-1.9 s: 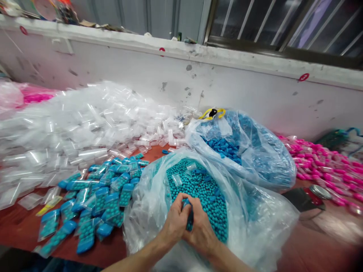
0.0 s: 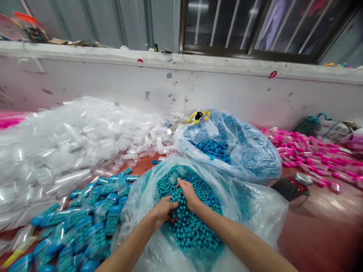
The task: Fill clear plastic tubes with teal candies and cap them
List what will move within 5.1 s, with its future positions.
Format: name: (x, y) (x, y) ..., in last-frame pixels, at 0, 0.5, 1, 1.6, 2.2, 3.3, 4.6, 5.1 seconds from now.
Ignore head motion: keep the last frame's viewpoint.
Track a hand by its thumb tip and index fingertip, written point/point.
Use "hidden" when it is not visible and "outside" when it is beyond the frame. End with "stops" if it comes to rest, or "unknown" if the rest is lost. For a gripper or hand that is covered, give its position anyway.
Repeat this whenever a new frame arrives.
clear plastic tube: (173, 206) (173, 205) (176, 205) (179, 212) (181, 220) (184, 222) hidden hidden
blue tube cap: hidden hidden (182, 195) (183, 202) (184, 211) (182, 208) hidden hidden
left hand: (181, 203)/(179, 204) (181, 204)/(178, 205) (181, 202)/(178, 203) (185, 208)/(181, 197) (187, 210)/(183, 204) (190, 209)/(187, 205) (170, 194)/(168, 181) (164, 207)/(165, 209)
right hand: (178, 178)/(177, 188) (190, 184)/(188, 184) (189, 200)/(184, 196) (190, 203)/(186, 210) (191, 215)/(190, 223) (179, 235)/(179, 202) (175, 188)/(172, 184) (162, 180)/(161, 183)

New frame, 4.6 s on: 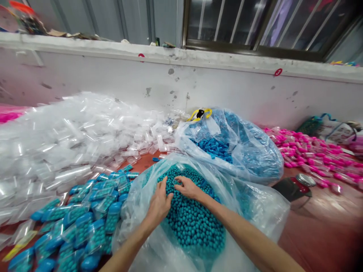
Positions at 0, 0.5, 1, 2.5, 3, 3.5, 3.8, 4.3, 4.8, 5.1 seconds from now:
clear plastic tube: hidden hidden hidden (178, 204) (175, 203) (173, 202) (173, 201) (177, 202) (186, 210) (188, 214)
blue tube cap: (156, 159) (156, 159) (156, 159) (156, 159) (156, 159) (153, 161) (149, 150) (191, 188) (187, 199) (191, 201)
left hand: (171, 192)/(168, 179) (164, 205)/(165, 207) (173, 200)/(174, 201) (182, 198)/(183, 197) (181, 200)/(181, 200) (180, 198)/(179, 200) (177, 195)/(178, 200) (183, 197)/(182, 199) (191, 204)/(187, 198) (192, 209)/(189, 201)
right hand: (175, 186)/(173, 183) (163, 179)/(161, 181) (174, 175)/(171, 186) (194, 186)/(191, 182) (181, 177)/(182, 183) (154, 158)/(153, 160) (148, 152)/(148, 150) (191, 189)/(185, 188) (192, 199)/(185, 197) (196, 205)/(190, 201)

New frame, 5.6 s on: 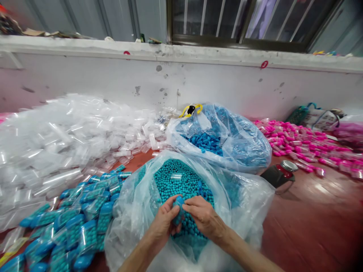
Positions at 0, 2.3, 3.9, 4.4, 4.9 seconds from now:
clear plastic tube: (176, 178) (176, 178) (182, 199) (176, 202) (176, 205)
right hand: (189, 210)/(180, 211) (167, 241)/(168, 200) (191, 166)/(186, 172) (189, 182)/(188, 187) (200, 187)/(200, 188)

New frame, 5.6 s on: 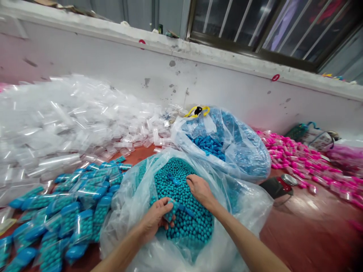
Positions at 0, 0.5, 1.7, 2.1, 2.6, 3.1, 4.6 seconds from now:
clear plastic tube: (171, 210) (168, 206) (173, 215) (176, 213) (178, 215) (131, 190) hidden
blue tube cap: (176, 181) (175, 181) (175, 205) (178, 205) (177, 202) (136, 182) hidden
plastic bag of teal candies: (183, 206) (183, 206) (183, 206) (183, 206) (183, 206) (183, 206) (186, 194)
left hand: (176, 202)/(173, 206) (172, 198)/(171, 203) (179, 202)/(177, 198) (181, 205)/(179, 198) (183, 203)/(182, 199) (139, 187)/(138, 177) (218, 208)/(220, 193)
right hand: (188, 180)/(185, 179) (181, 186)/(175, 184) (181, 209)/(176, 212) (185, 201)/(181, 188) (172, 227)/(174, 195) (185, 210)/(182, 193) (269, 203)/(265, 206)

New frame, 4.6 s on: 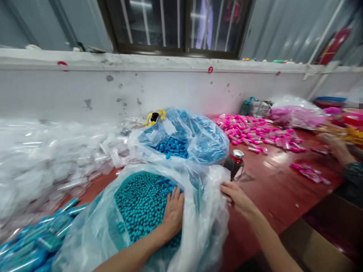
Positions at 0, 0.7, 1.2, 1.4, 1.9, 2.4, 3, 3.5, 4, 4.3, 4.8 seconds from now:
plastic bag of teal candies: (150, 212) (154, 222) (136, 201) stops
pile of filled teal candy tubes: (37, 238) (37, 238) (37, 238) (37, 238) (37, 238) outside outside outside outside outside outside
left hand: (186, 210)/(187, 192) (158, 219)/(163, 220) (133, 224)/(144, 211) (131, 217)/(138, 206) (32, 238)/(40, 225) outside outside outside/(1, 252) outside outside outside
right hand: (218, 186)/(218, 189) (178, 257)/(177, 265) unknown

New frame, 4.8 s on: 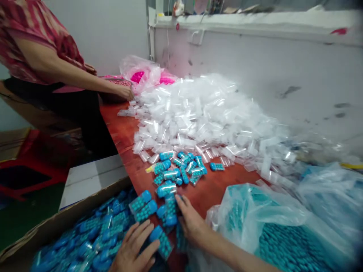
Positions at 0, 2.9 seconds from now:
pile of filled teal candy tubes: (167, 196) (148, 219)
left hand: (146, 256)/(157, 244) (136, 228)/(139, 214)
right hand: (180, 223)/(174, 197) (152, 209)/(149, 192)

